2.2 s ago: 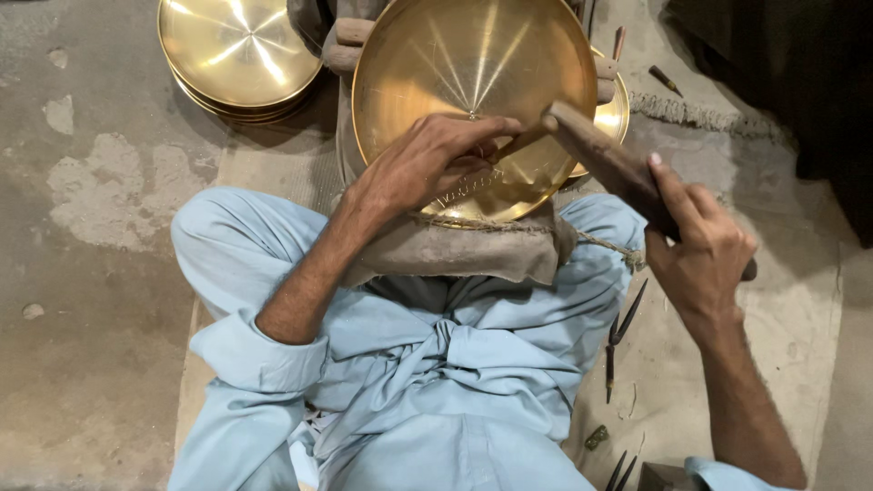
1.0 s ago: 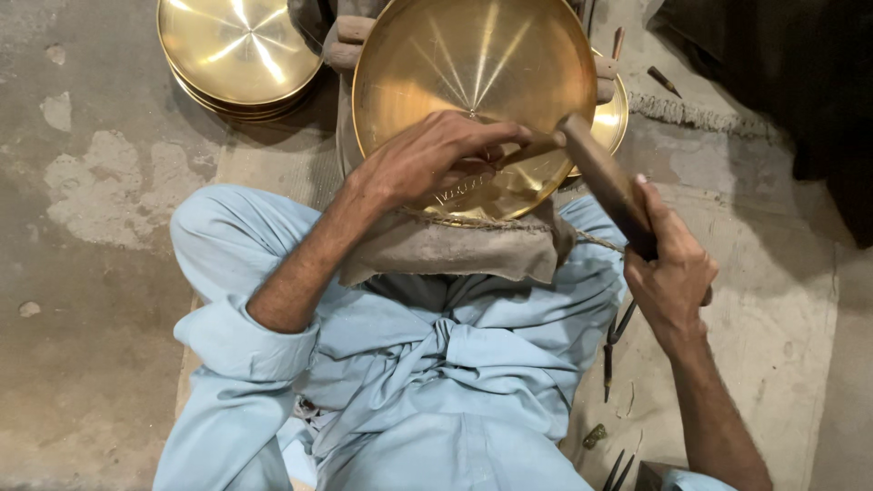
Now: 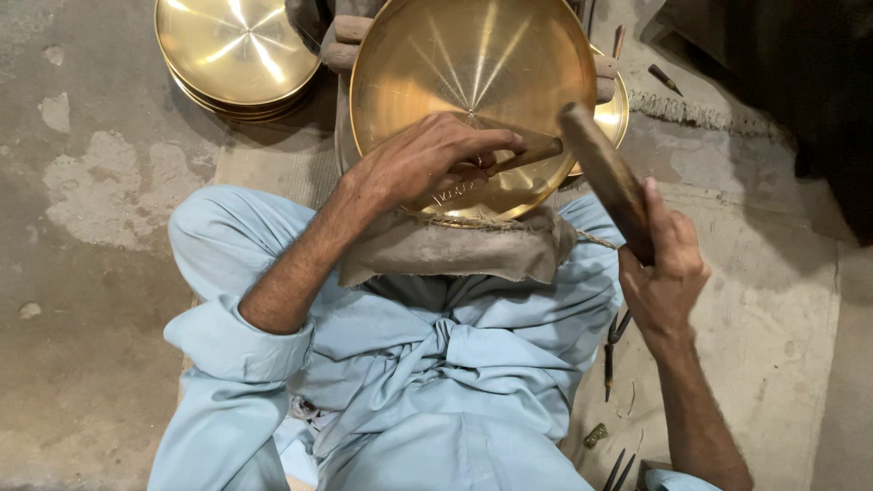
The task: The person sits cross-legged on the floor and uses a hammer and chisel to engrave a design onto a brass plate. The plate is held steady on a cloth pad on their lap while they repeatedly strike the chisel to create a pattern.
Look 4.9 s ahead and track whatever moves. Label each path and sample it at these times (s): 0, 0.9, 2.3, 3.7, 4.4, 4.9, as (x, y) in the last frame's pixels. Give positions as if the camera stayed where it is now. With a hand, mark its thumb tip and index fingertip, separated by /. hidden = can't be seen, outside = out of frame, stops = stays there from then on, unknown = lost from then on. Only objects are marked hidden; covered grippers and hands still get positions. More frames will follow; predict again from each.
wooden mallet stick: (621, 195) (664, 205) (651, 234) (605, 66) (608, 73) (597, 80)
small engraving chisel: (522, 158) (516, 161) (405, 117) (443, 114) (449, 111) (448, 124)
left hand: (487, 174)/(521, 143) (478, 179)/(511, 144) (426, 148)/(389, 93) (458, 142)/(432, 72) (446, 143)/(428, 76) (449, 149)/(433, 91)
right hand: (633, 237)/(655, 187) (620, 235)/(661, 190) (570, 259)/(585, 250) (637, 99)/(614, 26) (631, 91)/(593, 37) (624, 93)/(584, 44)

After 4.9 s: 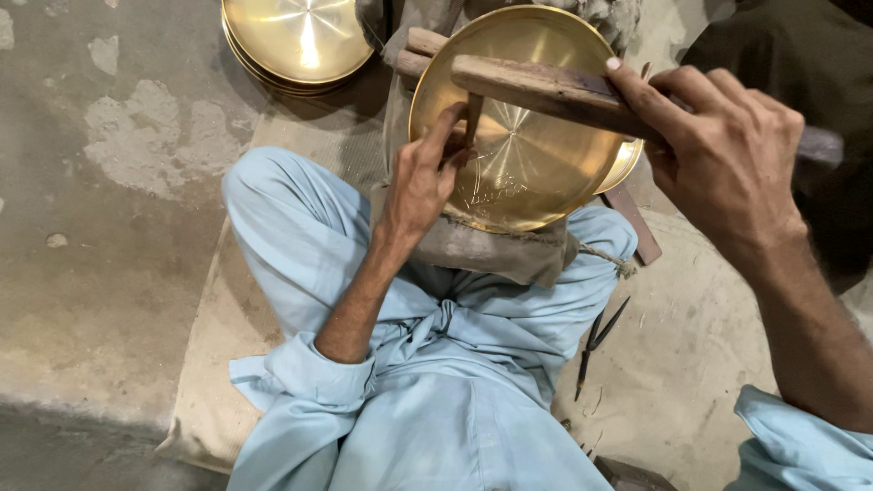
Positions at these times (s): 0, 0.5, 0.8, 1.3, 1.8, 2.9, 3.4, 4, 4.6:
wooden mallet stick: (621, 109) (616, 105) (603, 101) (592, 107) (597, 112) (611, 143) (596, 173) (637, 139) (628, 143)
small engraving chisel: (472, 123) (457, 124) (452, 128) (448, 133) (451, 135) (471, 111) (498, 126) (488, 119) (489, 120)
left hand: (468, 146)/(465, 90) (469, 148)/(454, 102) (465, 150)/(444, 103) (462, 155)/(446, 119) (463, 161)/(451, 126) (465, 137)/(478, 92) (470, 151)/(502, 102) (475, 146)/(497, 96) (471, 145)/(493, 98)
right hand: (642, 125)/(616, 75) (636, 123)/(606, 68) (623, 121)/(604, 65) (609, 134)/(589, 57) (620, 132)/(594, 75) (625, 184)/(656, 141) (605, 217)/(614, 159) (648, 191)/(676, 121) (638, 198)/(656, 134)

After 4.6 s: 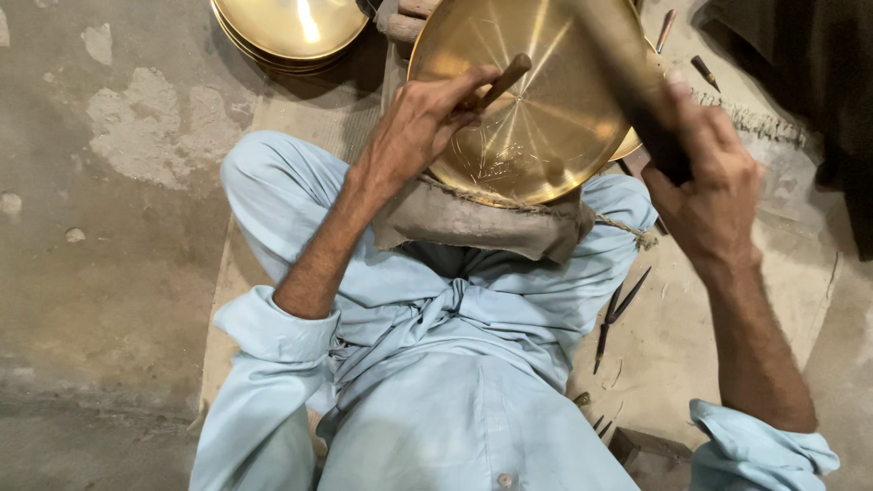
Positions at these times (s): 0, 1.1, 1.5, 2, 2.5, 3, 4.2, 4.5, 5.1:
wooden mallet stick: (648, 102) (657, 76) (643, 113) (631, 118) (641, 115) (619, 127) (591, 203) (611, 235) (585, 216)
small engraving chisel: (496, 87) (486, 85) (485, 82) (493, 79) (505, 86) (511, 98) (527, 139) stops
left hand: (480, 116)/(500, 63) (472, 108)/(483, 51) (475, 103)/(489, 52) (485, 113)/(494, 52) (485, 115)/(508, 60) (487, 119)/(516, 73) (497, 129)/(533, 125) stops
right hand: (659, 162)/(679, 91) (665, 110)/(680, 19) (662, 148)/(654, 78) (644, 163)/(646, 97) (661, 138)/(664, 79) (647, 178)/(661, 112) (579, 251)/(617, 200) (580, 246)/(638, 212) (565, 258)/(601, 214)

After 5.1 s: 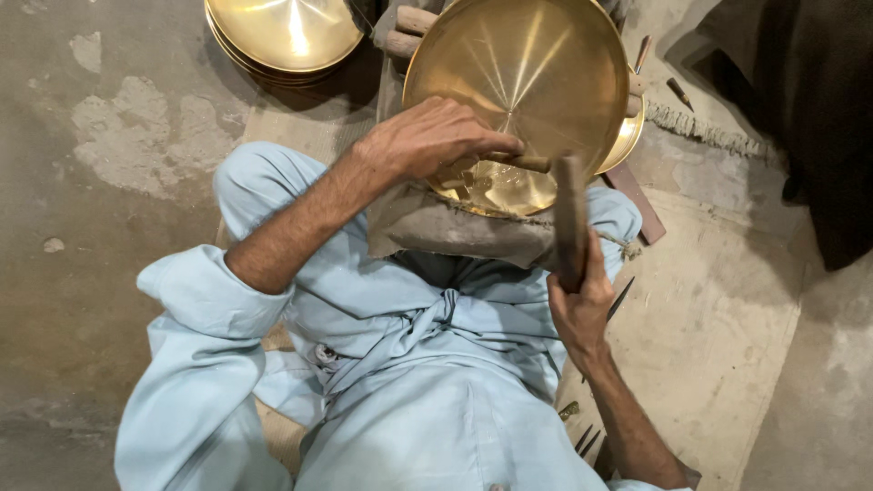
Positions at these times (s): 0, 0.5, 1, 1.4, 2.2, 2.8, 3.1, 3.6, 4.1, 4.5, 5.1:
wooden mallet stick: (570, 229) (599, 187) (619, 107) (652, 87) (628, 93) (619, 92) (625, 101) (617, 126) (626, 170) (579, 206) (604, 266)
small engraving chisel: (516, 160) (470, 82) (480, 89) (476, 94) (466, 94) (469, 101) (471, 102) (491, 108) (509, 132) (514, 150) (512, 169)
left hand: (479, 141)/(523, 141) (485, 108)/(471, 38) (476, 115)/(488, 52) (484, 117)/(485, 61) (475, 116)/(477, 63) (476, 122)/(477, 63) (473, 121)/(481, 68) (471, 138)/(494, 88) (468, 159)/(514, 119) (480, 161)/(521, 133) (476, 146)/(519, 149)
right hand: (551, 270)/(586, 227) (581, 247)/(624, 185) (612, 169)/(650, 102) (653, 128)/(675, 41) (637, 116)/(623, 69) (637, 128)/(637, 63) (664, 128)/(645, 63) (650, 160)/(654, 98) (620, 214)/(659, 156) (569, 267)/(598, 219) (544, 276)/(586, 257)

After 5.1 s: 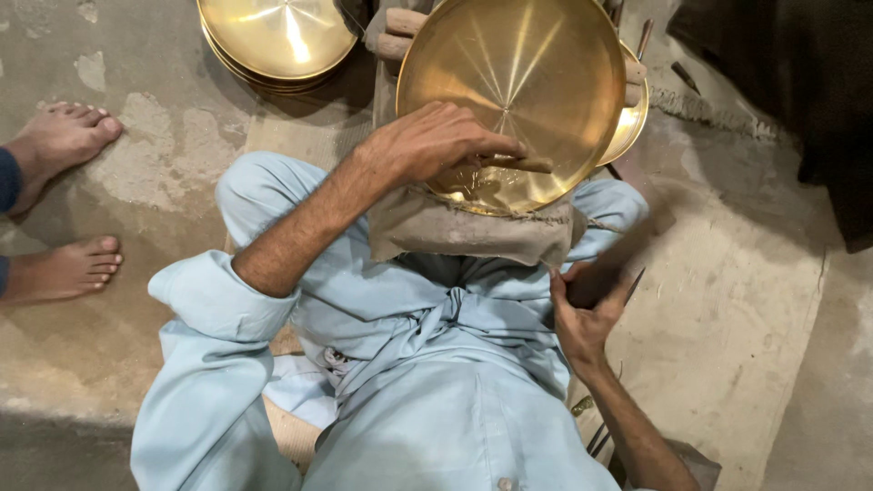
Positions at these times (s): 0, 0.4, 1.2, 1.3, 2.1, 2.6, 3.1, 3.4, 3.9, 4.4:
wooden mallet stick: (614, 256) (589, 213) (580, 230) (594, 236) (587, 143) (605, 105) (595, 73) (591, 54) (625, 49) (628, 51)
small engraving chisel: (516, 164) (511, 137) (509, 157) (508, 154) (487, 110) (463, 101) (436, 110) (450, 93) (456, 96) (461, 93)
left hand: (478, 142)/(522, 143) (486, 140)/(525, 125) (477, 146)/(518, 142) (479, 142)/(524, 134) (463, 135)/(484, 87) (448, 129)/(451, 73) (454, 131)/(418, 82) (460, 117)/(447, 65) (463, 122)/(451, 70) (467, 118)/(446, 53)
right hand: (553, 269)/(595, 249) (555, 271)/(607, 231) (540, 270)/(574, 245) (539, 264)/(575, 252) (613, 204)/(619, 138) (628, 131)/(591, 81) (621, 100)/(585, 32) (618, 119)/(621, 28) (631, 94)/outside (647, 100)/(656, 5)

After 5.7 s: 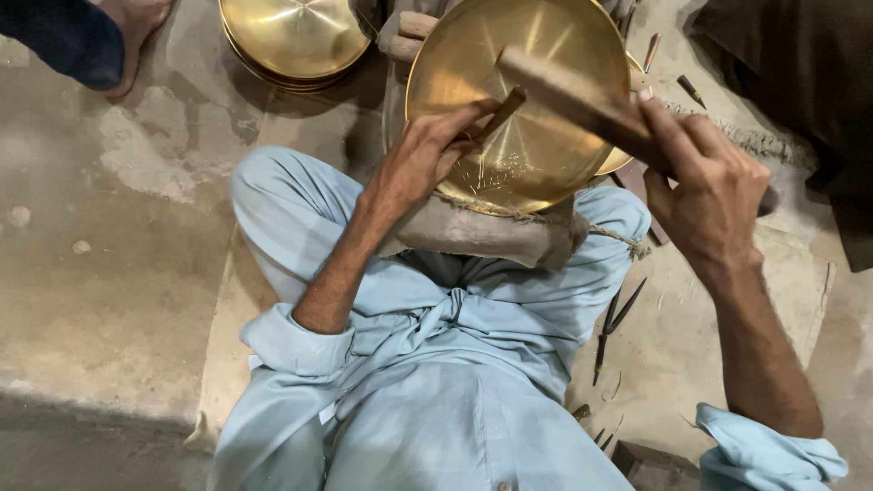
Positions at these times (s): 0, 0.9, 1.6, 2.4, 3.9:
wooden mallet stick: (621, 125) (626, 96) (629, 105) (618, 117) (645, 94)
small engraving chisel: (496, 119) (463, 117) (472, 119) (469, 105) (478, 117)
left hand: (475, 149)/(496, 99) (464, 141)/(457, 98) (466, 150)/(462, 103) (473, 133)/(461, 77) (475, 149)/(476, 100)
right hand: (656, 164)/(650, 107) (654, 107)/(606, 67) (660, 125)/(635, 71) (646, 153)/(629, 90) (667, 131)/(660, 73)

